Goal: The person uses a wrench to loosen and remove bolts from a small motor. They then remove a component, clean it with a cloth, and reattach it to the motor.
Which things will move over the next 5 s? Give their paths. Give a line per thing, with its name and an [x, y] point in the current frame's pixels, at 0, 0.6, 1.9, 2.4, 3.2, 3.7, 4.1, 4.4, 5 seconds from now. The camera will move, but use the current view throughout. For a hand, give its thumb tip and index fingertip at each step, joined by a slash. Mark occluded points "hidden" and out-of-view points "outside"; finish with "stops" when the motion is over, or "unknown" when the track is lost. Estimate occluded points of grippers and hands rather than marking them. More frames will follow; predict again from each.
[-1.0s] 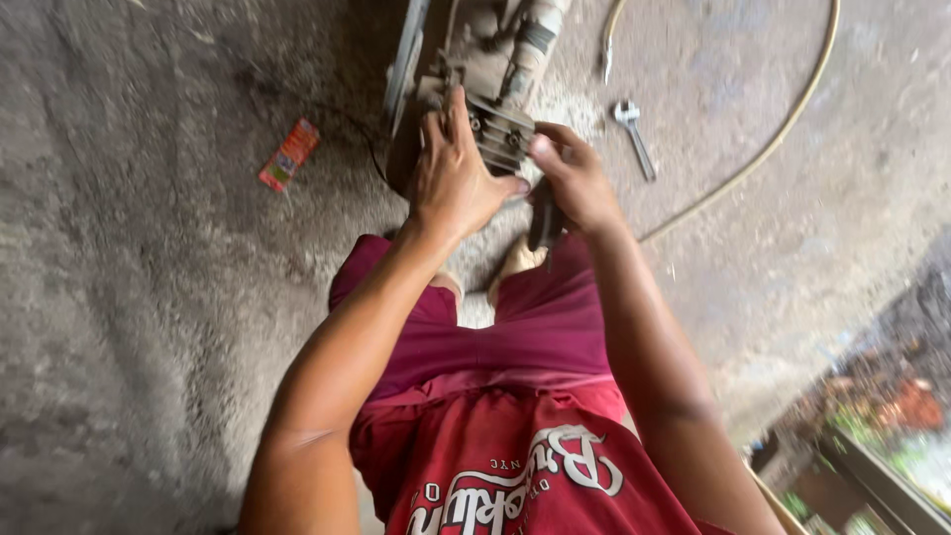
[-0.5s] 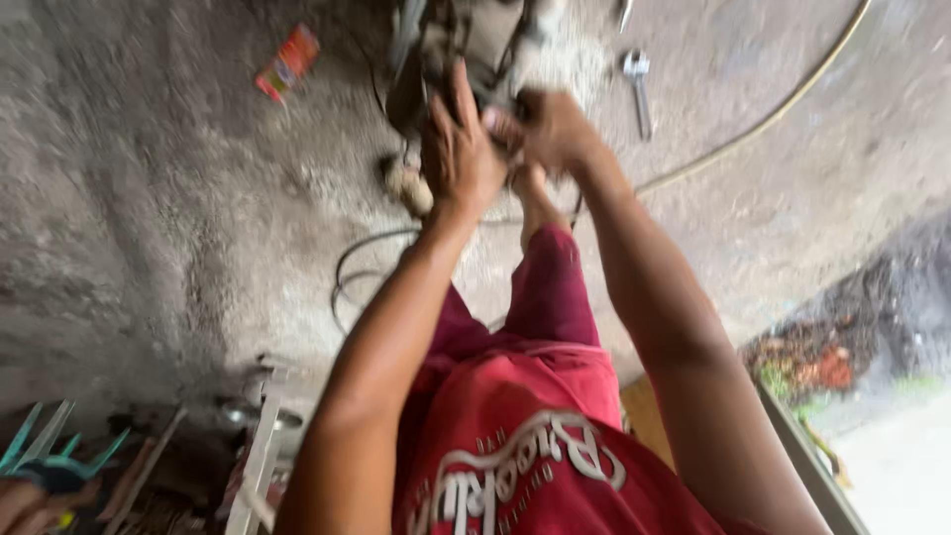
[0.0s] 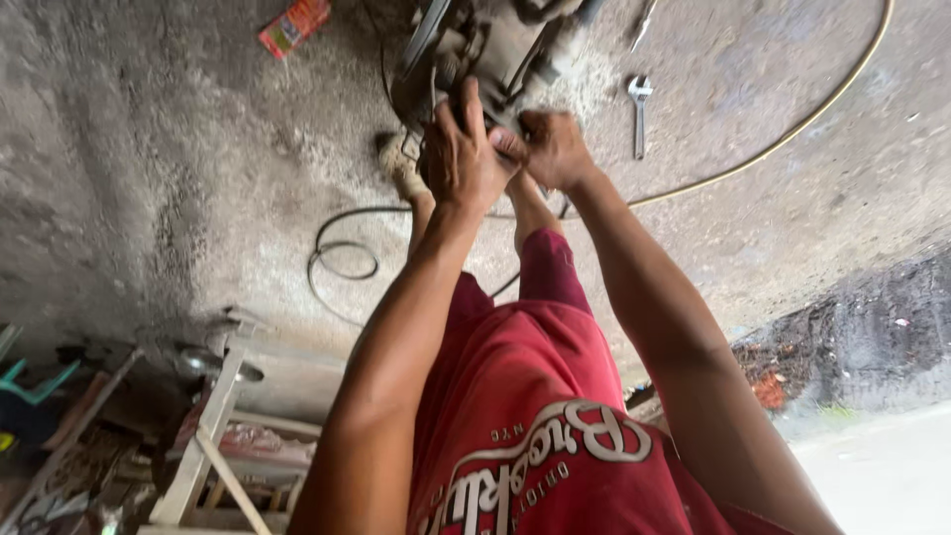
dark metal locking pliers: [525, 134] [525, 129] [532, 91] [531, 77] [529, 128] [532, 133] [536, 149] [627, 236] [768, 406]
left hand: [518, 154]/[466, 51] [526, 156]/[468, 50] [492, 114]/[466, 55] [538, 131]/[474, 53] [516, 126]/[475, 56] [514, 128]/[473, 53] [508, 131]/[471, 46] [538, 138]/[473, 41] [376, 250]/[349, 218]
right hand: [469, 134]/[522, 144] [474, 123]/[524, 142] [540, 96]/[540, 83] [535, 77]/[517, 57] [485, 123]/[528, 131] [491, 125]/[525, 139] [490, 134]/[519, 133] [581, 179]/[604, 184] [787, 335]/[760, 349]

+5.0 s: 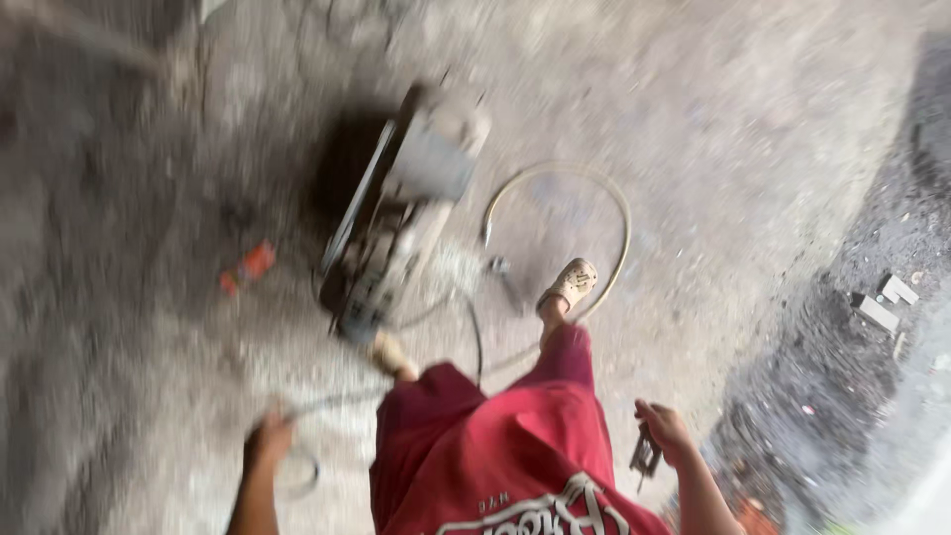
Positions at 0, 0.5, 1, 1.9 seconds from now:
dark metal locking pliers: [646, 450] [852, 218] outside outside
left hand: [307, 394]/[286, 376] [538, 274]/[512, 264] outside outside
right hand: [627, 385]/[623, 407] [869, 155]/[840, 176] outside outside

